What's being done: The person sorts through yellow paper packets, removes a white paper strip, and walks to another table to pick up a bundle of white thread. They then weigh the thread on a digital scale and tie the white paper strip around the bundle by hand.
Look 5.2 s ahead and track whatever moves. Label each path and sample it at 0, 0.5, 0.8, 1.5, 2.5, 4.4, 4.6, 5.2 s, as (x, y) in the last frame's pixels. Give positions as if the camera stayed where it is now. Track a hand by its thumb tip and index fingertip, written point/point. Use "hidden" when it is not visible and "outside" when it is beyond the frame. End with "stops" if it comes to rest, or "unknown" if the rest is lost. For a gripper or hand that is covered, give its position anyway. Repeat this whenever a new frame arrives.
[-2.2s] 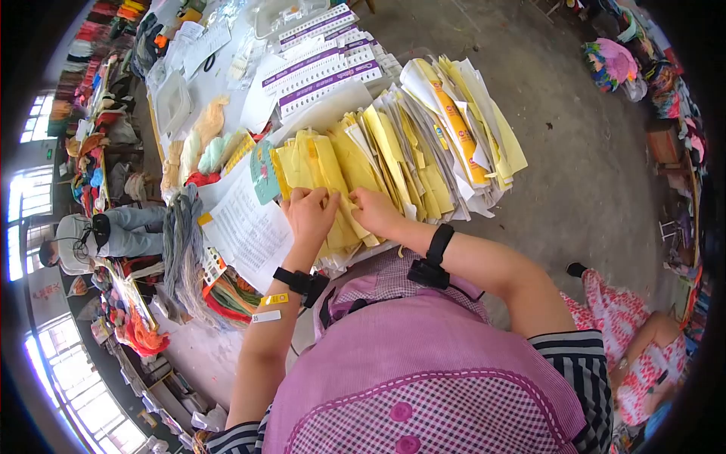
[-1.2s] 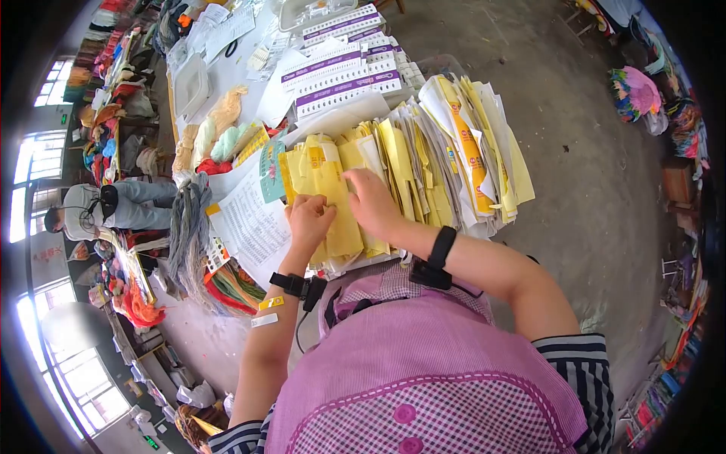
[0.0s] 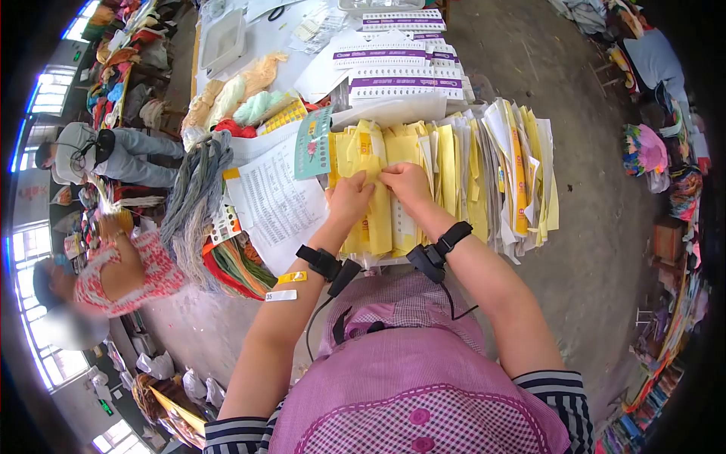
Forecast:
bunch of yellow label sheets: (365, 185) (366, 186) (365, 187) (366, 170) (365, 176) (366, 171) (368, 171) (384, 192)
yellow sticker label: hidden hidden hidden (329, 246) (358, 244) (362, 247) (359, 248) (323, 248)
left hand: (375, 189)/(367, 189) (377, 184)/(372, 178) (376, 187)/(370, 184) (379, 190)/(375, 187) (382, 199)/(388, 190) (383, 201)/(389, 190) (382, 200)/(388, 188) (385, 211)/(406, 182)
right hand: (379, 174)/(381, 175) (385, 178)/(387, 177) (388, 176)/(388, 179) (336, 241)/(332, 236) (398, 226)/(403, 207) (389, 237)/(397, 215) (390, 234)/(399, 212) (404, 245)/(422, 215)

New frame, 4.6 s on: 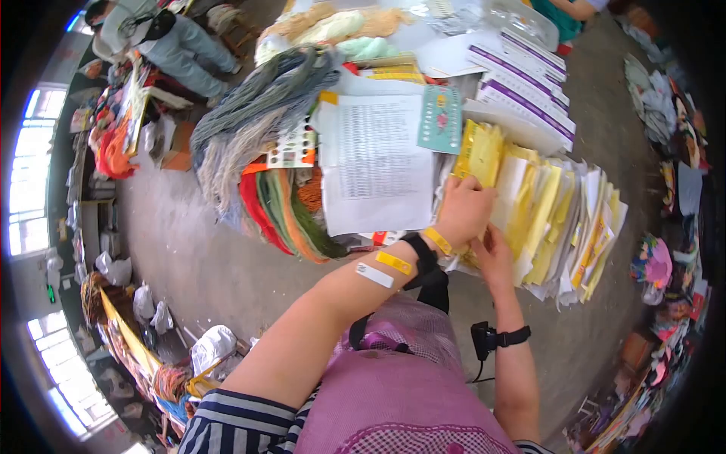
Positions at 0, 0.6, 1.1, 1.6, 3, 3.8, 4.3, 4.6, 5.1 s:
bunch of yellow label sheets: (478, 170) (490, 197) (494, 205) (481, 197) (479, 200) (473, 184) (478, 188) (478, 190) (473, 180)
bunch of white label sheets: hidden hidden hidden hidden (502, 219) (486, 220) (476, 220) (481, 213) (478, 211)
yellow sticker label: (438, 241) (414, 226) (410, 227) (396, 225) (386, 228) (385, 221) (397, 230) (401, 227) (388, 226)
left hand: (485, 204)/(493, 196) (483, 216)/(517, 199) (477, 214)/(513, 192) (469, 209)/(499, 177) (461, 213)/(471, 211) (461, 207)/(479, 198) (466, 211)/(487, 209) (469, 212)/(491, 214) (459, 218)/(465, 215)
right hand: (469, 239)/(481, 222) (483, 256)/(505, 234) (474, 261)/(489, 245) (480, 250)/(489, 239) (494, 257)/(506, 242) (456, 250)/(464, 225) (466, 250)/(473, 232) (469, 247)/(479, 233) (475, 250)/(481, 246)

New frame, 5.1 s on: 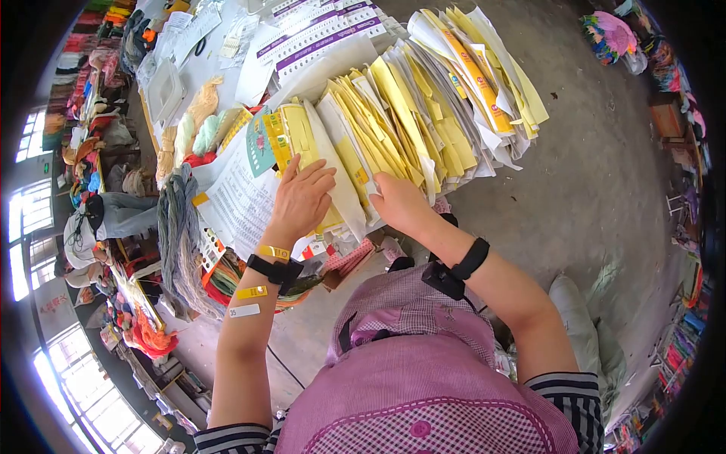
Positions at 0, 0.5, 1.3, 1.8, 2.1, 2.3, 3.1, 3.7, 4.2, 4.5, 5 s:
bunch of white label sheets: (338, 170) (336, 171) (328, 134) (339, 139) (338, 139) (340, 138) (340, 135) (334, 134) (339, 135) (345, 142) (345, 142)
yellow sticker label: (273, 252) (279, 249) (291, 244) (291, 238) (291, 236) (290, 236) (304, 233) (312, 226) (307, 231) (285, 237) (279, 245)
yellow sticker label: (361, 176) (361, 176) (366, 170) (358, 187) (351, 188) (355, 185) (355, 185) (356, 185) (342, 165) (328, 168) (324, 176)
left hand: (327, 193)/(330, 185) (333, 190)/(332, 179) (338, 186)/(338, 168) (350, 193)/(343, 184) (352, 196)/(342, 186) (349, 191)/(341, 182) (353, 188)/(349, 179) (350, 182)/(345, 179) (341, 170)/(340, 166) (319, 159)/(329, 167) (314, 159)/(330, 165)
right hand: (373, 199)/(379, 189) (370, 190)/(377, 181) (375, 169)/(378, 168) (365, 184)/(364, 175) (355, 196)/(353, 180) (360, 199)/(362, 185) (359, 193)/(365, 187) (362, 196)/(367, 185) (361, 186)/(367, 170) (347, 208)/(360, 185) (355, 202)/(358, 191)

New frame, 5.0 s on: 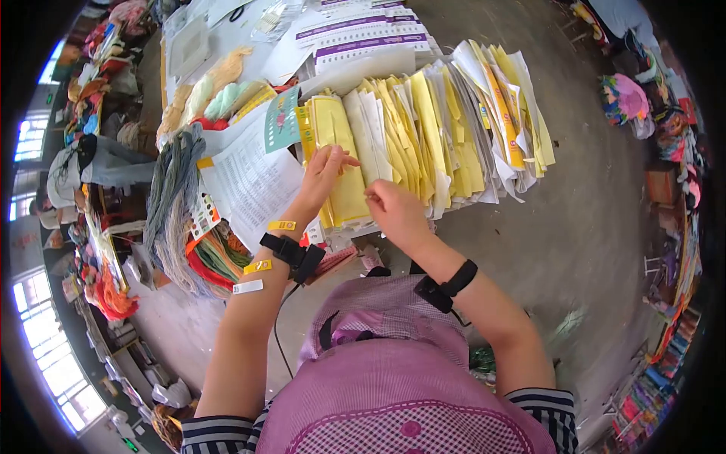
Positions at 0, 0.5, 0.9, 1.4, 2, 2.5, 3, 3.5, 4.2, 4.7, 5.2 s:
bunch of yellow label sheets: (335, 159) (335, 139) (332, 152) (329, 152) stops
bunch of white label sheets: (369, 142) (369, 142) (372, 152) (370, 150) (372, 154) (371, 154) (370, 153) (372, 155) (369, 156) (368, 157) (369, 149)
yellow sticker label: (282, 226) (307, 239) (308, 228) (305, 224) (310, 224) (299, 220) (300, 223) (308, 221) (301, 216) (295, 218) (310, 219)
yellow sticker label: (343, 168) (368, 161) (365, 173) (353, 157) (356, 161) (345, 159) (344, 159) (351, 159) (344, 157) (343, 158) (350, 164)
left hand: (339, 150)/(349, 160) (370, 162)/(364, 145) (366, 177)/(362, 167) (363, 162)/(347, 156) (364, 170)/(349, 156) (355, 169)/(343, 161) (354, 168)/(343, 164) (364, 161)/(354, 157) (355, 159)/(342, 164) (355, 161)/(349, 166) (358, 163)/(355, 154)
right hand: (370, 199)/(375, 190) (342, 227)/(352, 207) (380, 200)/(382, 185) (376, 179)/(377, 184) (378, 185)/(379, 188) (367, 191)/(375, 178) (375, 188)/(383, 189) (374, 188)/(383, 191) (372, 184)/(383, 165) (375, 173)/(381, 158) (371, 168)/(373, 163)

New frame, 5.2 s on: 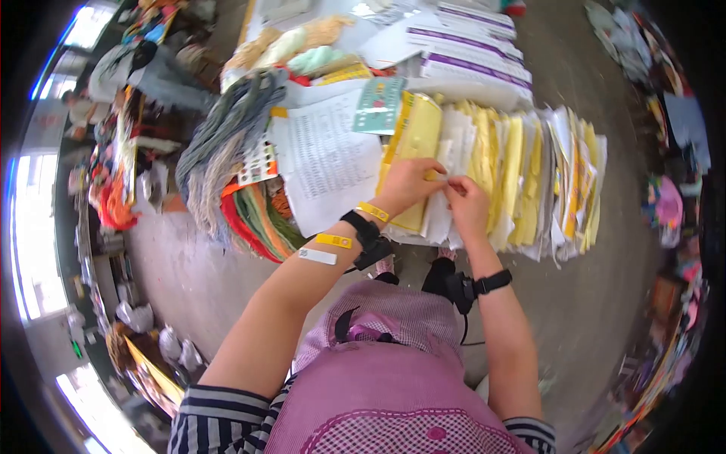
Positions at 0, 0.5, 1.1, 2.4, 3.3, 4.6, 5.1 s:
bunch of yellow label sheets: (413, 157) (409, 159) (409, 158) (411, 153) (414, 161) (432, 162) (442, 160)
bunch of white label sheets: (451, 168) (444, 174) (442, 169) (446, 164) (466, 183) stops
yellow sticker label: (373, 211) (383, 217) (377, 214) (381, 215) (354, 213) (345, 209) (282, 155)
yellow sticker label: (431, 175) (430, 175) (429, 177) (430, 176) hidden (425, 141) (352, 96)
white paper strip: hidden (458, 184) (445, 182) (378, 209) (373, 209) (365, 201) (295, 144)
left hand: (440, 177)/(439, 168) (435, 178)/(431, 176) (435, 182)/(435, 177) (437, 182)/(436, 176) (430, 178)/(429, 175) (434, 147)/(434, 131) (347, 90)/(346, 89)
right hand: (446, 186)/(448, 182) (453, 191)/(455, 181) (446, 183)/(448, 178) (391, 218)/(388, 214) (427, 215)/(434, 203) (402, 222)/(420, 195) (403, 223)/(415, 192)

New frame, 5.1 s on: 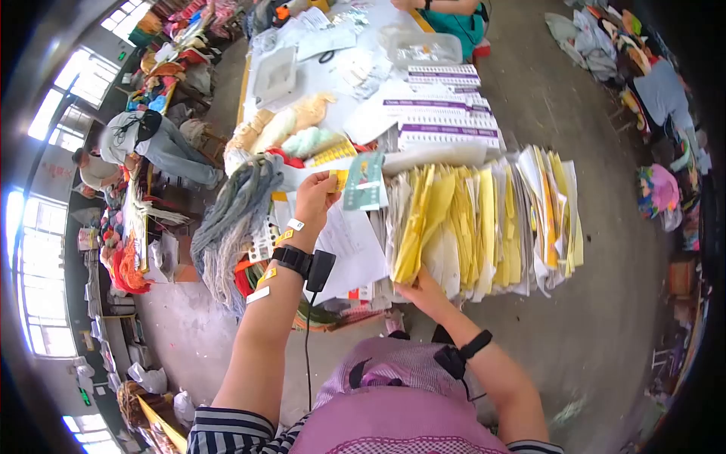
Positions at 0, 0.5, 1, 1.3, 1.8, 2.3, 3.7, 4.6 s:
bunch of yellow label sheets: (422, 224) (433, 221) (429, 221) (416, 223) (416, 227) (405, 229) stops
bunch of white label sheets: (445, 250) (445, 250) (445, 250) (445, 250) (445, 250) (431, 234) (418, 244) (421, 233)
yellow sticker label: (285, 235) (262, 196) (291, 232) (327, 249) (344, 253) (349, 271) (348, 271) (339, 267)
yellow sticker label: (338, 178) (287, 130) hidden hidden hidden hidden hidden hidden
white paper strip: (295, 225) (270, 183) (306, 221) (344, 244) (362, 250) (366, 271) (364, 268) (355, 263)
left hand: (333, 174)/(333, 172) (285, 136)/(286, 134) (355, 182)/(362, 177) (405, 219)/(411, 211) (412, 223)/(424, 209) (406, 242)/(419, 239) (409, 245)/(425, 219) (400, 244)/(405, 233)
right hand: (394, 284)/(403, 256) (397, 284)/(415, 255) (393, 284)/(409, 254) (384, 294)/(410, 245) (394, 299)/(415, 247) (432, 268)/(440, 255) (421, 256)/(431, 246) (419, 267)/(418, 251)

